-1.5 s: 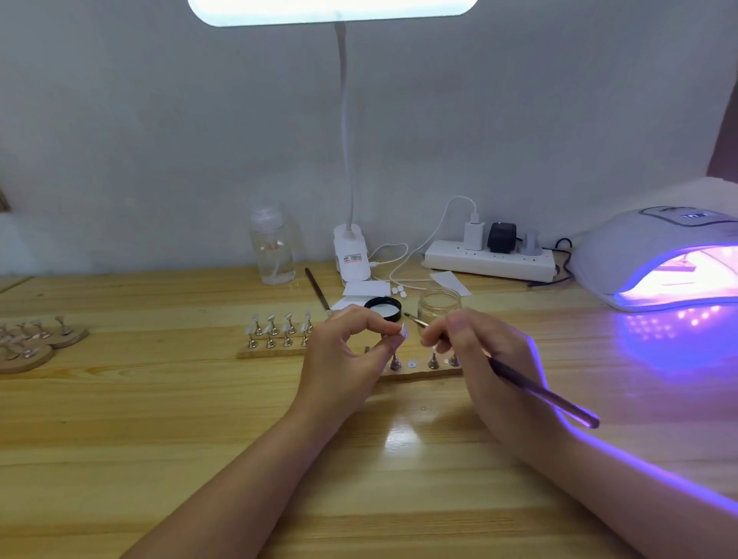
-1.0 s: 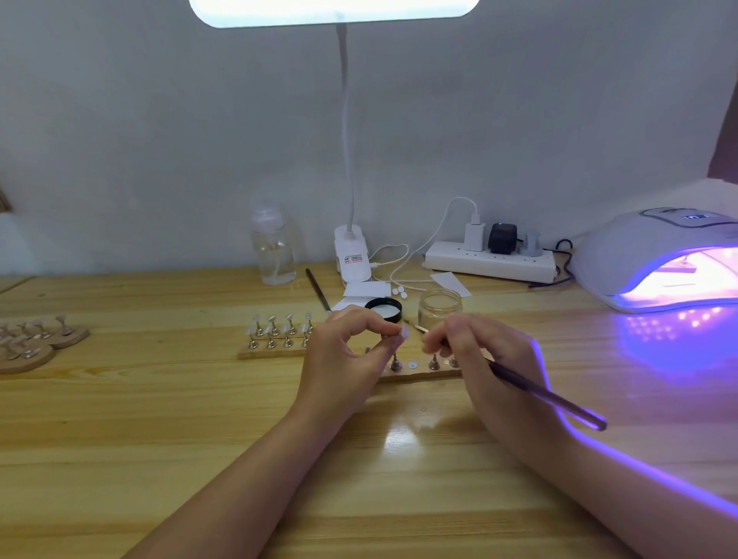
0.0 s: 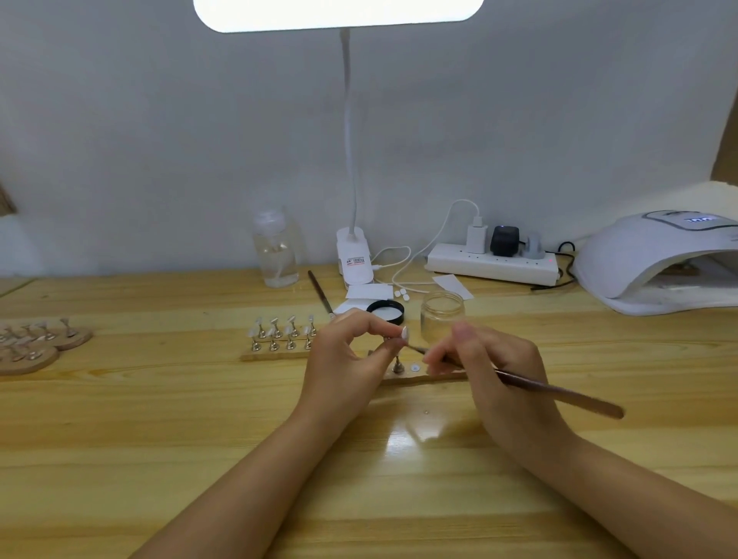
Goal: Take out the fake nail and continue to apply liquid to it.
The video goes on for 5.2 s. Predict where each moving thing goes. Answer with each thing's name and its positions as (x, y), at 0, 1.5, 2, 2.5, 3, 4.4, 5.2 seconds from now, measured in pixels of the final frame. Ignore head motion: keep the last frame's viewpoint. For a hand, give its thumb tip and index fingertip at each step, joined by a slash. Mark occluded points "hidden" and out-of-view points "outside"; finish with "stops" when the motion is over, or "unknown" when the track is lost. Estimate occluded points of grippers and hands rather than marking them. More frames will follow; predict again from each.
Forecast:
brown-handled nail brush: (515, 379) (508, 378) (497, 376) (519, 378) (514, 376) (515, 369) (501, 382)
left hand: (409, 337)/(410, 335) (405, 336)/(408, 334) (405, 332)/(413, 319) (407, 331)/(410, 309) (412, 335)/(413, 318) stops
right hand: (456, 321)/(420, 357) (456, 318)/(419, 349) (446, 319)/(414, 333) (462, 317)/(422, 353) (461, 318)/(418, 350) (452, 314)/(423, 356) (445, 324)/(415, 352)

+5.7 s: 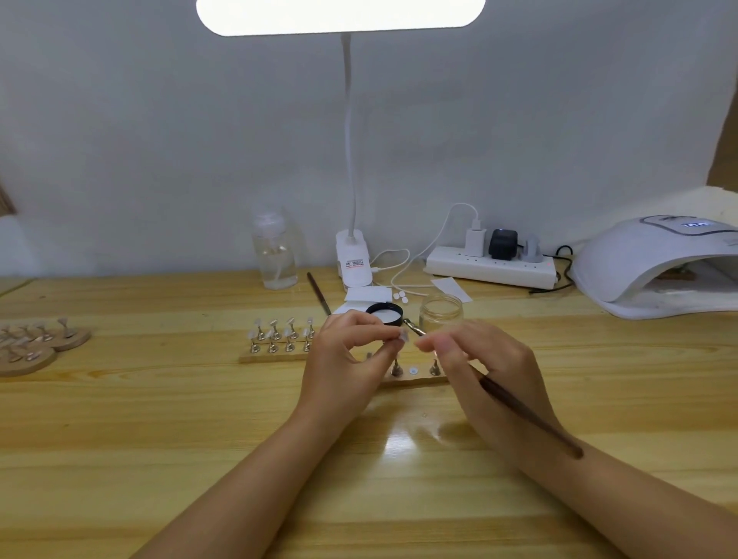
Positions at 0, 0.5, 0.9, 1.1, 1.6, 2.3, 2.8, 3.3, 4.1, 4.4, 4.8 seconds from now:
brown-handled nail brush: (494, 388) (500, 395) (500, 390) (486, 394) (511, 390) (512, 374) (514, 371) (518, 374) (515, 383) (509, 385) (499, 367)
right hand: (438, 330)/(412, 348) (444, 330)/(416, 357) (439, 330)/(414, 366) (434, 336)/(411, 349) (456, 323)/(421, 352) (466, 319)/(423, 357) (452, 310)/(423, 352) (468, 319)/(427, 347) (459, 322)/(425, 355) (452, 321)/(421, 351) (420, 334)/(426, 319)

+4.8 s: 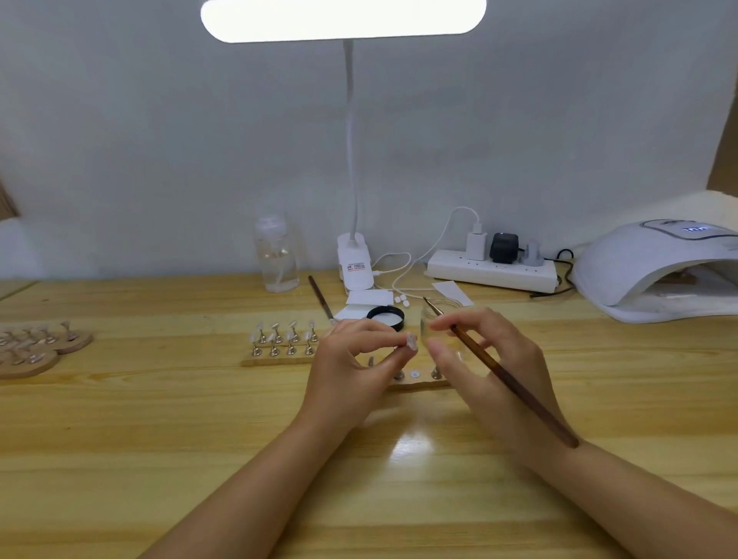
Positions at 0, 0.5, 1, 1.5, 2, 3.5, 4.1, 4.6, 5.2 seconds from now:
brown-handled nail brush: (500, 371) (486, 377) (469, 387) (492, 385) (486, 394) (490, 261) (544, 260) (508, 355) (507, 361)
fake nail on metal stand: (409, 343) (420, 346) (419, 364) stops
fake nail on metal stand: (436, 371) (436, 369) (436, 368) (436, 366) (427, 353) (403, 331) stops
left hand: (421, 347)/(423, 328) (438, 369)/(421, 319) (425, 374)/(411, 321) (425, 376)/(412, 324) (434, 366)/(432, 346) (412, 343)/(416, 332) (404, 341)/(413, 328) stops
right hand: (421, 338)/(428, 323) (416, 349)/(421, 331) (413, 363)/(412, 350) (428, 367)/(428, 355) (424, 356)/(422, 343) (448, 254)/(469, 278) (497, 227)/(494, 265) (460, 302)/(427, 334) (461, 308)/(426, 347)

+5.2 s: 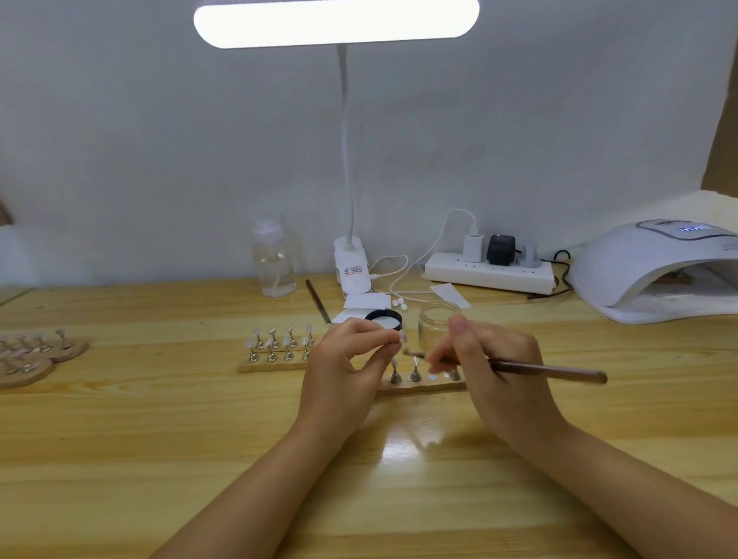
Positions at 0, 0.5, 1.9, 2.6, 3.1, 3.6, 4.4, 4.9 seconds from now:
brown-handled nail brush: (505, 365) (506, 363) (518, 364) (513, 379) (510, 376) (511, 370) (497, 381) (503, 383)
left hand: (398, 347)/(407, 328) (401, 344)/(408, 330) (399, 344)/(408, 329) (400, 340)/(403, 333) (400, 343)/(405, 335) (400, 341)/(399, 341) stops
right hand: (458, 312)/(423, 351) (458, 310)/(424, 349) (469, 314)/(431, 358) (465, 318)/(428, 352) (461, 320)/(424, 362) (467, 315)/(435, 320) (451, 325)/(414, 350) (459, 324)/(417, 352)

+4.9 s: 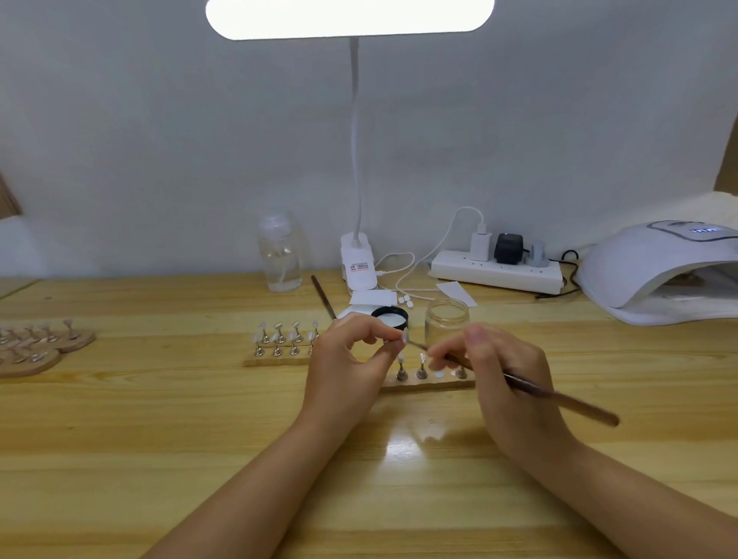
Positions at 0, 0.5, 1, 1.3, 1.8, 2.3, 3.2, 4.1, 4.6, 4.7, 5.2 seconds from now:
brown-handled nail brush: (513, 382) (514, 384) (510, 382) (513, 384) (506, 380) (500, 379) (502, 378) (498, 378) (503, 385) (495, 385) (495, 388)
left hand: (403, 341)/(405, 342) (404, 341)/(407, 341) (404, 340)/(407, 339) (403, 340)/(405, 341) (403, 341)/(405, 341) (404, 342)/(406, 341) (406, 339)/(414, 324) stops
right hand: (469, 321)/(426, 349) (464, 324)/(423, 360) (459, 323)/(423, 353) (463, 324)/(424, 359) (457, 324)/(419, 358) (457, 324)/(419, 349) (460, 324)/(420, 339) (457, 326)/(419, 346) (454, 327)/(422, 348) stops

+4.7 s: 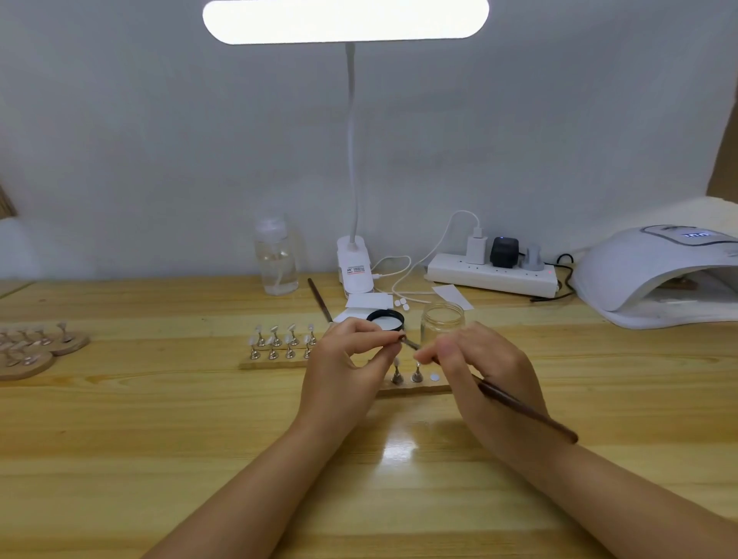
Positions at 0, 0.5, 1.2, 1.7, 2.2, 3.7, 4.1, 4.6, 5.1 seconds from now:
brown-handled nail brush: (489, 388) (489, 392) (503, 389) (491, 388) (512, 388) (507, 386) (497, 382) (499, 378) (504, 381)
left hand: (402, 344)/(414, 329) (403, 346)/(413, 332) (401, 345)/(412, 332) (399, 345)/(409, 329) (401, 346)/(412, 335) (403, 348)/(406, 342) stops
right hand: (444, 332)/(417, 356) (445, 334)/(417, 350) (453, 329)/(423, 369) (450, 332)/(414, 347) (465, 329)/(425, 367) (460, 328)/(420, 359) (454, 327)/(417, 354) (461, 326)/(419, 351) (461, 325)/(419, 354)

